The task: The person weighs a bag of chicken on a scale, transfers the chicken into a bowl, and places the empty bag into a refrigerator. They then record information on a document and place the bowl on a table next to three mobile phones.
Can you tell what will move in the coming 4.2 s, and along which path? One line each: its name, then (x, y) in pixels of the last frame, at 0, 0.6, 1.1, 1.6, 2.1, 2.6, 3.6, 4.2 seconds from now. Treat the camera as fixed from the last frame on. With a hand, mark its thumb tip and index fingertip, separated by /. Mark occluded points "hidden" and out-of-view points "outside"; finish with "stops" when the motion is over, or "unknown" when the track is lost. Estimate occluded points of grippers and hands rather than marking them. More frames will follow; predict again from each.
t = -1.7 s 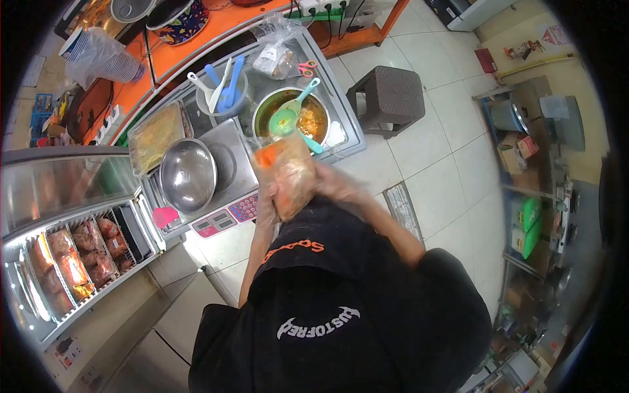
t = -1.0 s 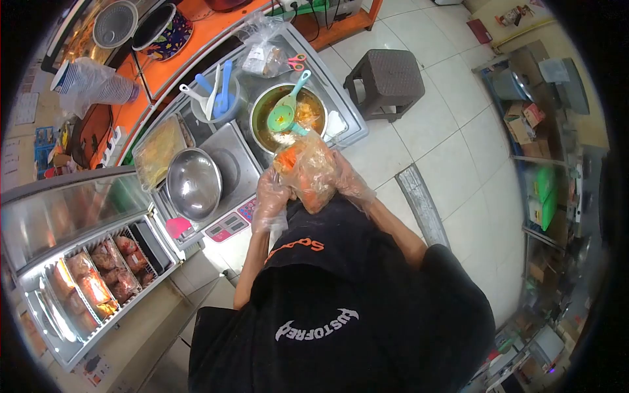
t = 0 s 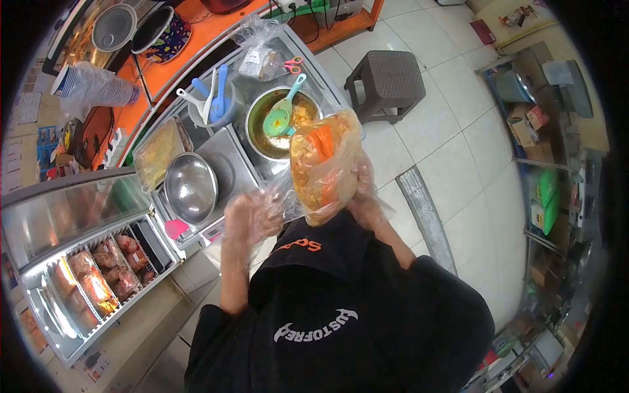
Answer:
orange-printed plastic bag of chicken: (322, 167) (326, 161) (293, 164) (303, 158) (338, 150) (416, 136) (415, 175) (396, 173)
clear plastic wrapping: (283, 195) (295, 189) (281, 184) (287, 203) (300, 198) (322, 160) (358, 105) (332, 110)
left hand: (263, 201)/(275, 198) (303, 194)/(307, 182) (284, 188)/(285, 186) (276, 213)/(278, 206) (281, 222)/(277, 223) (273, 176)/(273, 173) (368, 112)/(368, 110) (319, 103)/(321, 99)
right hand: (357, 166)/(340, 142) (359, 147)/(344, 137) (321, 162)/(315, 138) (306, 157)/(318, 130) (349, 143)/(349, 122) (433, 144)/(418, 114) (435, 176)/(417, 156) (412, 176)/(407, 161)

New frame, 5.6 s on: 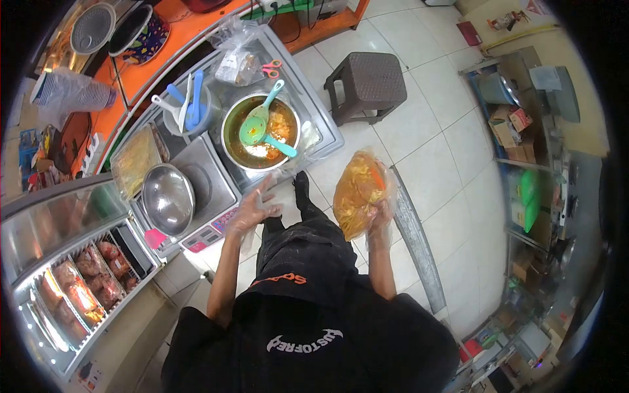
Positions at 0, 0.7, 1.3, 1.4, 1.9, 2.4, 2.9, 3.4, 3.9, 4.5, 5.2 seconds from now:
orange-printed plastic bag of chicken: (359, 193) (289, 191) (259, 210) (245, 214) (172, 268) (180, 294) (169, 308) (157, 328) hidden hidden hidden
left hand: (283, 215)/(274, 179) (270, 214)/(250, 181) (248, 208)/(260, 198) (230, 213)/(247, 197) (158, 269)/(172, 242) (164, 288)/(181, 271) (148, 299)/(163, 278) unknown
right hand: (376, 198)/(373, 184) (298, 180)/(292, 178) (269, 212)/(269, 182) (263, 217)/(256, 191) (175, 256)/(166, 238) (182, 304)/(173, 294) (182, 313)/(165, 300) (159, 328)/(155, 318) (146, 363)/(139, 349) (137, 368)/(128, 351) (122, 266)/(114, 251)

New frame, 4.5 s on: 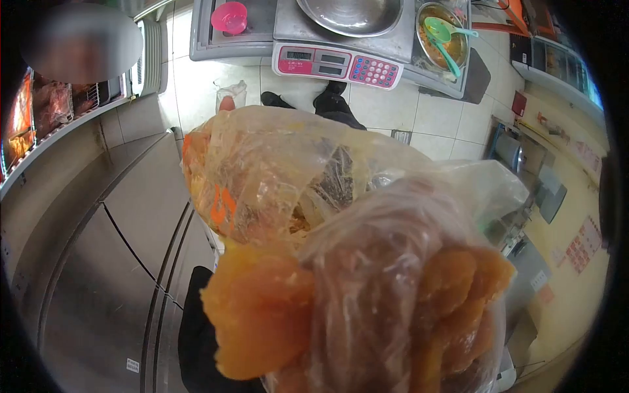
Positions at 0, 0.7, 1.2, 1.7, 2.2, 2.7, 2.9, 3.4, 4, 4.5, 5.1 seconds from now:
orange-printed plastic bag of chicken: hidden hidden (216, 159) (224, 203) (259, 175) (269, 165) (274, 161) (276, 154) (290, 135) (270, 145) (264, 157)
right hand: (418, 316)/(418, 185) outside (324, 145)/(325, 132) (239, 202)/(218, 191) (277, 173)/(272, 161) (297, 185)/(293, 168) (306, 182)/(299, 164) (282, 167)/(277, 156) outside (309, 131)/(302, 118) (274, 152)/(268, 132)

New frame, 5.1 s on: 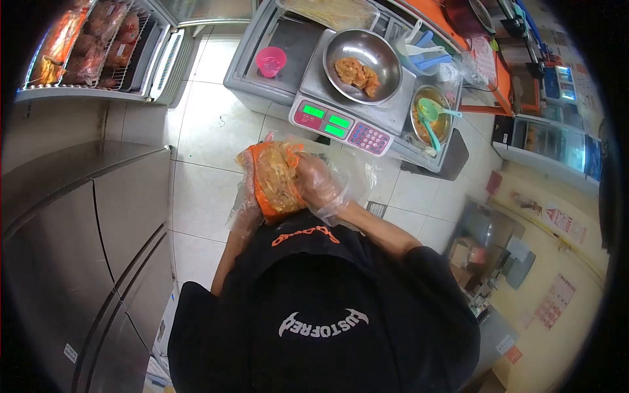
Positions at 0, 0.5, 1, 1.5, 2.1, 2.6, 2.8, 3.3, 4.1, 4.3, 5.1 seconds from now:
orange-printed plastic bag of chicken: (278, 180) (283, 173) (269, 176) (256, 187) (269, 180) (306, 129) (340, 136) (278, 84) (86, 87) (69, 74) hidden
left hand: (241, 152)/(277, 140) (239, 148)/(276, 134) (216, 160)/(247, 142) (213, 168)/(247, 145) (221, 157)/(259, 142) (252, 111)/(281, 99) (300, 117)/(313, 113) (255, 87)/(277, 82) (82, 103)/(64, 97) (69, 86)/(63, 78) unknown
right hand: (286, 179)/(287, 161) (350, 150)/(350, 142) (387, 70)/(388, 63) (266, 193)/(256, 175) (295, 183)/(287, 156) (383, 136)/(380, 117) (401, 129)/(402, 116) (326, 123)/(306, 88) (87, 88)/(97, 77) (68, 65)/(76, 63) unknown

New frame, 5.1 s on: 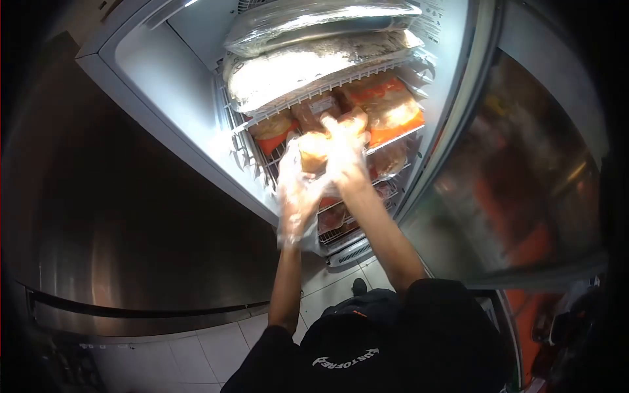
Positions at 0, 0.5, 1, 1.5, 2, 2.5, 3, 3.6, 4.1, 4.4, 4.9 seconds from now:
film-covered metal tray of yellow strips: (476, 356) (476, 356) (476, 356) (476, 356) (476, 356) (476, 356) (476, 356) (495, 354) (498, 360) (492, 373) (456, 291)
film-covered metal tray of meat pieces: hidden hidden hidden hidden hidden hidden hidden (475, 356) (477, 350) (473, 370) (392, 322)
left hand: (324, 174)/(295, 150) (317, 145)/(305, 146) (360, 273)/(366, 243) outside outside outside outside outside (480, 361)/(485, 357) (472, 352)/(475, 350) (374, 322)/(375, 306)
right hand: (332, 120)/(338, 128) (336, 147)/(338, 144) (354, 328)/(360, 316) outside outside outside (475, 379)/(472, 380) (496, 377)/(493, 375) (492, 387)/(489, 382) outside (489, 364)/(489, 349)

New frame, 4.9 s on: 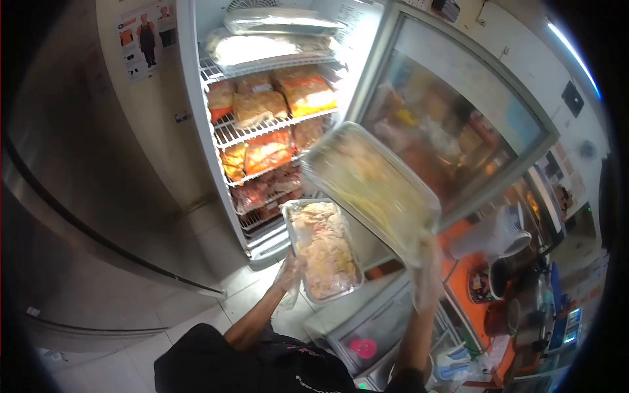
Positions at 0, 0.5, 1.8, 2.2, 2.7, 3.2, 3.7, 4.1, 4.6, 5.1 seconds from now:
stainless steel bowl: (393, 371) (393, 371) (393, 371) (393, 371) (393, 371) (393, 371) (393, 371) (393, 371) (397, 384) outside
film-covered metal tray of yellow strips: (371, 192) (244, 97) hidden hidden hidden hidden hidden hidden hidden hidden
film-covered metal tray of meat pieces: (323, 250) (252, 229) (249, 111) (245, 101) (250, 105) (263, 109) (263, 109) (263, 109) hidden hidden
glass refrigerator door: (442, 118) (442, 118) (442, 118) (442, 118) (423, 163) (422, 163) (292, 122) (295, 140) (295, 140) hidden
left hand: (307, 258)/(304, 248) (224, 240)/(238, 254) (228, 146)/(245, 146) (235, 127)/(247, 131) (247, 140)/(249, 141) (264, 272)/(268, 267) (271, 244)/(272, 240) (257, 219)/(261, 221) (386, 379)/(390, 365) outside
right hand: (427, 242)/(420, 234) (234, 106)/(231, 111) (287, 111)/(285, 106) (287, 112)/(290, 108) (490, 203)/(487, 207) (457, 242)/(461, 233) (252, 215)/(275, 192) (372, 304)/(386, 303) outside outside

